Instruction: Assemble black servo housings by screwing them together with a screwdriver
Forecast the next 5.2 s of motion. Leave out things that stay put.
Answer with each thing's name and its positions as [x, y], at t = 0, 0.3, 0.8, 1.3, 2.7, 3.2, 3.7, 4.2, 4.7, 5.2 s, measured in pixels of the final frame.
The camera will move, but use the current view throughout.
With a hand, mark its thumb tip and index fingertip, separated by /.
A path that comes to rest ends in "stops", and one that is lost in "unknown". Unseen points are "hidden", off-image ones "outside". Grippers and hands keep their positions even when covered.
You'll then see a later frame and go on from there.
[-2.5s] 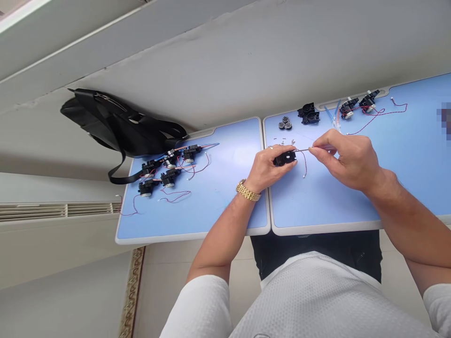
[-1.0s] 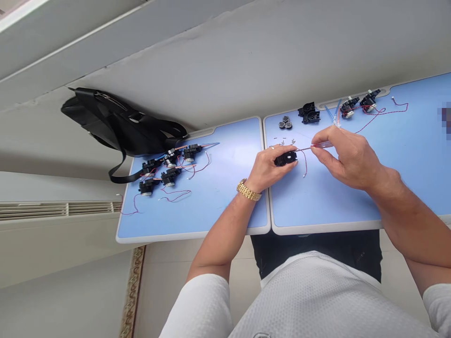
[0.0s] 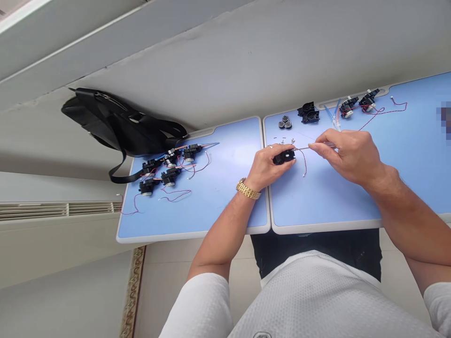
right hand: [310, 145]/[316, 147] [313, 147]/[313, 151] [311, 149]/[308, 147] [308, 147]/[315, 148] [312, 146]/[310, 150] [308, 148]/[308, 142] [307, 146]/[317, 149] [309, 147]/[315, 151] [310, 147]/[309, 147] [305, 148]/[319, 151]

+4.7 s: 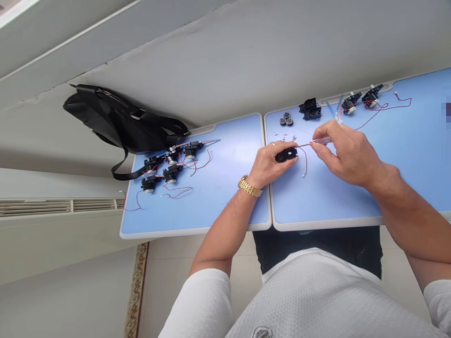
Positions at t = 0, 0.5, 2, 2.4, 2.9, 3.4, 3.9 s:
black servo housing with red wire: [286, 154] [286, 154] [247, 131] [262, 135] [283, 151] stops
small screwdriver with clear and red handle: [316, 142] [315, 144] [315, 134] [317, 127] [319, 131] stops
left hand: [296, 158]/[298, 147] [296, 159]/[298, 147] [260, 129]/[256, 117] [277, 137]/[271, 126] [292, 156]/[294, 144] [292, 158]/[295, 145] [293, 159]/[298, 145]
right hand: [312, 143]/[311, 143] [307, 145]/[321, 148] [318, 137]/[309, 135] [322, 131]/[313, 128] [326, 132]/[318, 132] stops

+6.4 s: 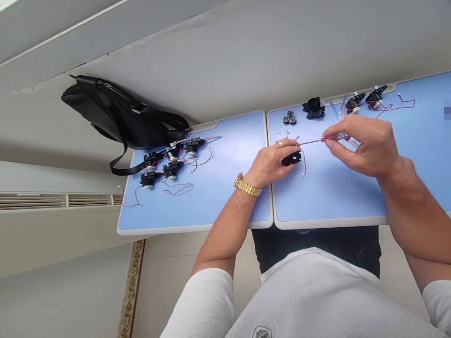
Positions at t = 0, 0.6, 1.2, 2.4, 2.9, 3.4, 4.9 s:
small screwdriver with clear and red handle: [324, 139] [325, 138] [332, 131] [330, 143] [327, 145] [324, 148] [321, 148]
left hand: [294, 160]/[302, 151] [294, 160]/[302, 151] [293, 158]/[300, 148] [298, 155]/[300, 141] stops
right hand: [328, 141]/[321, 144] [323, 136]/[328, 141] [334, 123]/[335, 132] [335, 135]/[333, 147] [328, 139]/[327, 148] [324, 146]/[321, 153] [318, 152]/[314, 151]

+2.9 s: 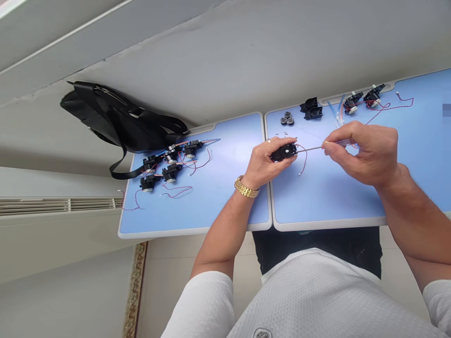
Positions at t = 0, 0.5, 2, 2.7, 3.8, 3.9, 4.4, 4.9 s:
right hand: [325, 141]/[324, 150] [321, 148]/[318, 154] [315, 153]/[311, 153] [315, 153]/[319, 154] [318, 149]/[316, 151] [315, 150]/[319, 151] [316, 148]/[318, 151] [319, 147]/[314, 148]

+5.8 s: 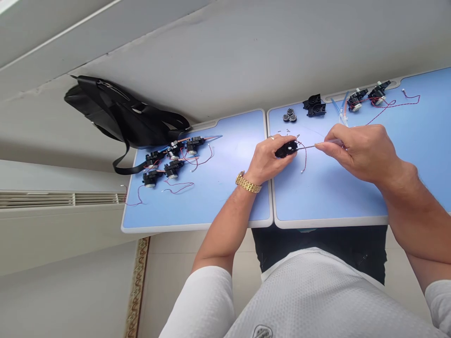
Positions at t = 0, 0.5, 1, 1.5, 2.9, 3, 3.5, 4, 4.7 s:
small screwdriver with clear and red handle: [320, 145] [320, 145] [320, 145] [320, 144] [317, 144] [326, 143] [310, 142] [309, 141] [307, 143]
right hand: [316, 146]/[324, 146] [316, 147]/[324, 147] [316, 146]/[323, 148] [320, 143]/[322, 148] [316, 144]/[328, 148] [317, 143]/[320, 142] [306, 142]/[309, 145] [304, 142]/[306, 141] [302, 143]/[311, 145]

